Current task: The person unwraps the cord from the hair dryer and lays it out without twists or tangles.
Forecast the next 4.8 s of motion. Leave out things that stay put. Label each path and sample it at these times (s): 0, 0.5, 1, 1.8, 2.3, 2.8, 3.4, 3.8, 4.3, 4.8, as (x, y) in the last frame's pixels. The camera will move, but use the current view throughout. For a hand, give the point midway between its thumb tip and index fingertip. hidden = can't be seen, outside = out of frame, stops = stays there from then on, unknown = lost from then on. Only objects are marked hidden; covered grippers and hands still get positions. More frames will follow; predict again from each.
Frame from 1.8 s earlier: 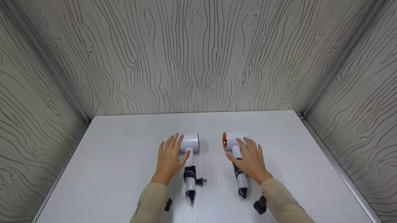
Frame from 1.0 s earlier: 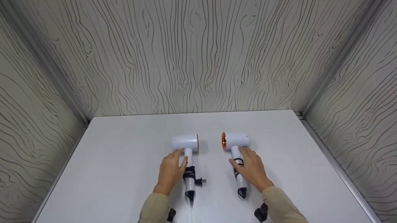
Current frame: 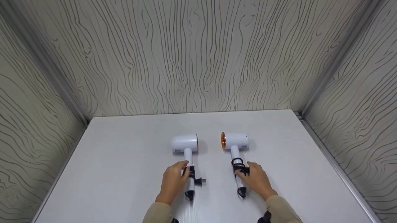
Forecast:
left hand: (192, 170) (195, 173) (196, 175) (198, 177) (199, 177) (199, 177) (200, 174) (200, 169) (200, 165) (204, 162)
right hand: (247, 172) (246, 174) (245, 177) (244, 180) (244, 177) (246, 178) (247, 180) (246, 180) (244, 182) (242, 183)

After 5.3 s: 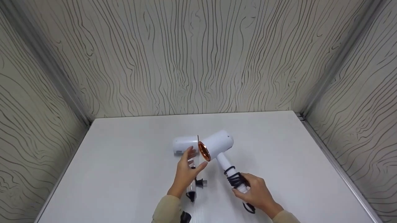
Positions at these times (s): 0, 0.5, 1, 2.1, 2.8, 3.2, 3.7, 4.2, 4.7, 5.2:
white hair dryer with black cord: (223, 160) (220, 162) (217, 163) (215, 166) (214, 166) (213, 163) (213, 162) (211, 160) (207, 158) (204, 157)
left hand: (205, 160) (205, 158) (202, 157) (201, 162) (200, 163) (200, 163) (201, 163) (197, 162) (193, 161) (190, 161)
right hand: (239, 188) (236, 190) (235, 191) (236, 192) (242, 183) (244, 177) (246, 176) (240, 182) (231, 191) (227, 195)

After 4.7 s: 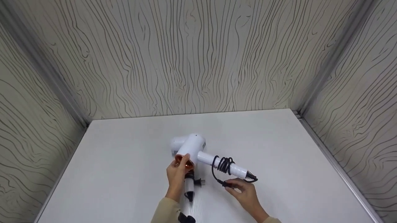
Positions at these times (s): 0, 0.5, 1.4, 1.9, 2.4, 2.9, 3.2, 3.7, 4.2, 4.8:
left hand: (191, 161) (188, 161) (183, 158) (184, 159) (186, 161) (186, 162) (188, 162) (186, 162) (186, 161) (184, 159)
right hand: (230, 190) (225, 194) (234, 178) (246, 163) (253, 157) (260, 156) (261, 160) (259, 169) (254, 177) (249, 188)

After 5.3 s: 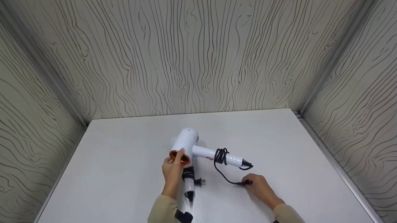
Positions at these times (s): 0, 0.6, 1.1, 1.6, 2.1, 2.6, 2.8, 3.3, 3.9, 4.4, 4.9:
white hair dryer with black cord: (201, 151) (204, 151) (203, 150) (202, 150) (202, 150) (202, 151) (202, 150) (201, 152) (202, 155) (203, 158) (203, 159)
right hand: (248, 190) (248, 192) (246, 193) (244, 192) (238, 184) (234, 181) (235, 182) (239, 184) (246, 178) (251, 171) (256, 164)

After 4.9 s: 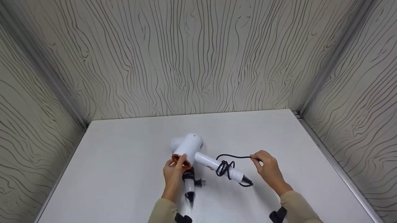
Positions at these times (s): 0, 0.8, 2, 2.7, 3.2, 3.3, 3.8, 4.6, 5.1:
white hair dryer with black cord: (203, 159) (201, 156) (200, 153) stops
right hand: (256, 164) (259, 171) (252, 186) (251, 189) (251, 184) (250, 183) (244, 178) (231, 173) (234, 177)

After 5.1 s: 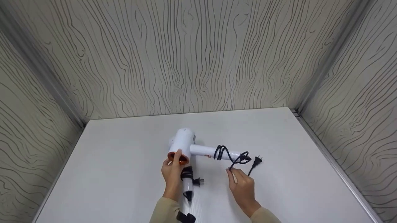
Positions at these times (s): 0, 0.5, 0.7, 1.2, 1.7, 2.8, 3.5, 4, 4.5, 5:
right hand: (232, 175) (242, 177) (247, 177) (257, 181) (263, 189) (265, 191) (264, 191) (260, 182) (254, 174) (248, 171)

